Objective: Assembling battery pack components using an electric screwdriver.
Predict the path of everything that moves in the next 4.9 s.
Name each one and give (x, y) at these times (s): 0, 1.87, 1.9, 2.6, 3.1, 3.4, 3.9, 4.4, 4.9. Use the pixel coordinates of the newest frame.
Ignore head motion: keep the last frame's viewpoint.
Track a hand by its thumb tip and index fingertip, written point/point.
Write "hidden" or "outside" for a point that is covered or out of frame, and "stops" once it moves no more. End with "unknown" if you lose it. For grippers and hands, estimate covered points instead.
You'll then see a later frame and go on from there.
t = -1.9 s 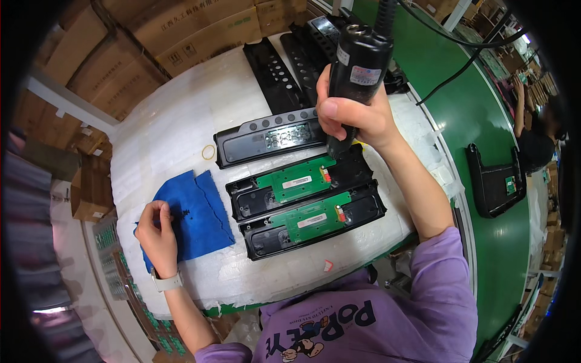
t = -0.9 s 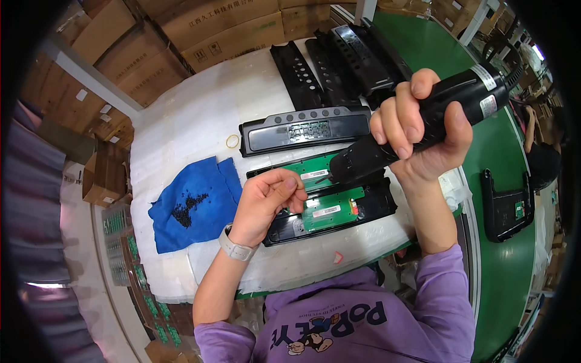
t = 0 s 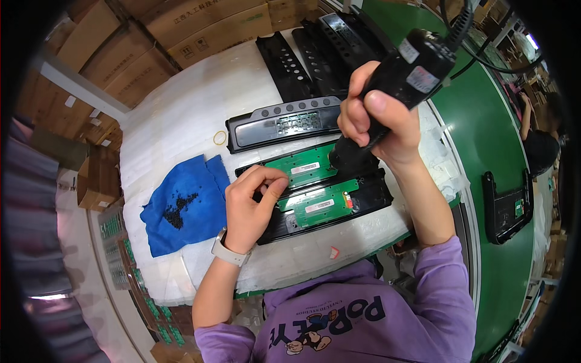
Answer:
black electric screwdriver: (392, 98) (383, 117) (382, 117) (391, 99) (384, 100) (368, 104) (400, 115) (387, 124) (379, 112)
left hand: (284, 182)/(283, 180) (306, 205)/(303, 196) (305, 204)/(302, 195) (275, 180)/(275, 178) (281, 185)/(279, 182) (281, 186)/(279, 180) (283, 185)/(282, 180) (300, 203)/(300, 195) (318, 228)/(318, 203)
right hand: (371, 92)/(352, 85) (396, 74)/(372, 80) (395, 75)/(372, 80) (371, 81)/(358, 80) (353, 105)/(345, 95) (324, 125)/(332, 114) (412, 109)/(366, 91) (415, 90)/(380, 84) (342, 128)/(333, 115)

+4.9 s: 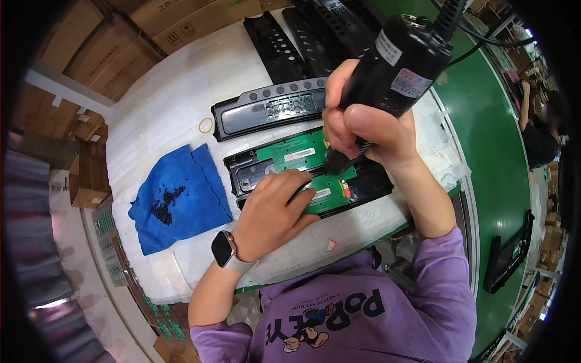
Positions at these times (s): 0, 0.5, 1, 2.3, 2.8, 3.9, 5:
black electric screwdriver: (386, 93) (363, 106) (398, 135) (379, 88) (351, 109) (304, 109) (336, 104)
left hand: (314, 219)/(314, 193) (315, 216)/(312, 196) (212, 191)/(213, 179) (269, 181)/(269, 174) (281, 190)/(277, 182) (270, 182)/(271, 179) (259, 184)/(259, 178)
right hand: (343, 111)/(331, 96) (307, 155)/(316, 132) (411, 162)/(376, 116) (436, 85)/(349, 39) (312, 146)/(282, 102) (259, 167)/(268, 141) (377, 52)/(328, 47)

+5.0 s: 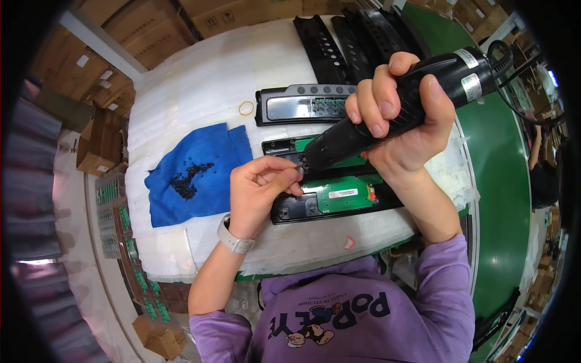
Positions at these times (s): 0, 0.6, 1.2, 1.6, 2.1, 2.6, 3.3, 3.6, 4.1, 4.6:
black electric screwdriver: (398, 109) (340, 73) (293, 73) (296, 72) (370, 82) (403, 118) (346, 118) (310, 140) (377, 114) (433, 121)
left hand: (295, 173)/(296, 167) (275, 158)/(277, 154) (273, 154)/(280, 154) (272, 154)/(280, 155) (276, 156)/(277, 149) (296, 184)/(298, 173) (192, 180)/(184, 179) (188, 175)/(185, 178) (199, 168)/(197, 167) (280, 178)/(285, 172)
right hand: (435, 76)/(401, 63) (307, 68)/(303, 64) (258, 104)/(269, 102) (258, 101)/(266, 99) (339, 90)/(315, 75) (446, 85)/(408, 71) (290, 158)/(291, 136) (267, 193)/(271, 167) (327, 157)/(312, 125) (495, 124)/(428, 71)

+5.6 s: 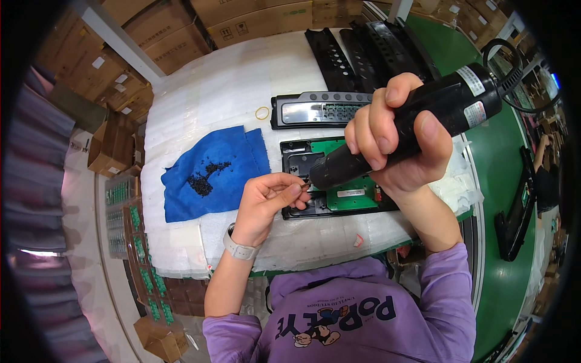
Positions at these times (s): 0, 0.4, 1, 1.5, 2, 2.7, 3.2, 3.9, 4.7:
black electric screwdriver: (407, 125) (406, 130) (417, 148) (414, 142) (407, 137) (412, 144) (401, 135) (392, 125) (391, 150)
left hand: (297, 187)/(304, 183) (301, 193)/(306, 186) (304, 197)/(307, 194) (305, 199)/(308, 193) (306, 198)/(307, 191) (306, 196)/(307, 197) (304, 195)/(305, 195) (304, 191)/(305, 187) (305, 188)/(314, 186)
right hand: (439, 122)/(392, 95) (429, 116)/(399, 97) (449, 149)/(412, 114) (442, 125)/(413, 104) (425, 115)/(392, 100) (445, 146)/(405, 116) (427, 105)/(401, 96) (367, 143)/(357, 124) (338, 171)/(348, 152)

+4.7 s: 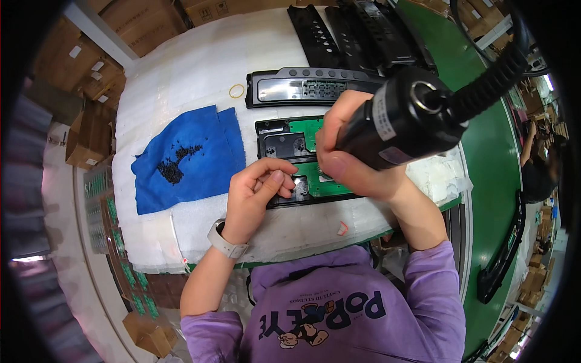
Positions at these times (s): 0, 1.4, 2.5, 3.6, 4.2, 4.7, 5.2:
black electric screwdriver: (386, 130) (401, 127) (379, 164) (449, 128) (443, 112) (430, 112) (435, 127)
left hand: (283, 172)/(293, 170) (290, 190)/(291, 179) (170, 157)/(168, 161) (305, 175)/(307, 166) (294, 170)/(298, 163) (302, 174)/(304, 168) (304, 177)/(307, 169)
right hand: (321, 154)/(334, 131) (445, 97)/(408, 78) (312, 218)/(325, 184) (481, 140)/(447, 97) (424, 120)/(408, 102) (379, 133)/(384, 116) (377, 144)/(384, 119)

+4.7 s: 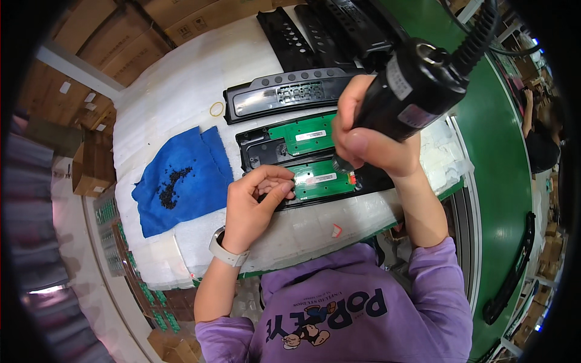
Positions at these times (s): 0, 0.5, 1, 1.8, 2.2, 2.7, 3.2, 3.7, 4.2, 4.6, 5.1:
black electric screwdriver: (399, 103) (406, 119) (403, 128) (421, 129) (403, 134) (395, 150) (422, 130) (412, 128) (432, 124) (423, 130) (445, 143)
left hand: (288, 183)/(290, 176) (290, 185)/(292, 177) (287, 195)/(291, 186) (212, 174)/(191, 154) (167, 193)/(164, 196) (174, 181)/(172, 182) (299, 198)/(298, 194) (301, 207)/(295, 187) (168, 200)/(158, 199) (156, 191)/(155, 192) (266, 190)/(271, 184)
right hand: (342, 136)/(350, 115) (341, 150)/(347, 120) (452, 102)/(411, 85) (390, 166)/(373, 132) (347, 176)/(350, 138) (334, 198)/(340, 170) (474, 113)/(430, 88) (459, 103)/(409, 85) (394, 163)/(382, 123) (354, 171)/(367, 144) (479, 178)/(425, 126)

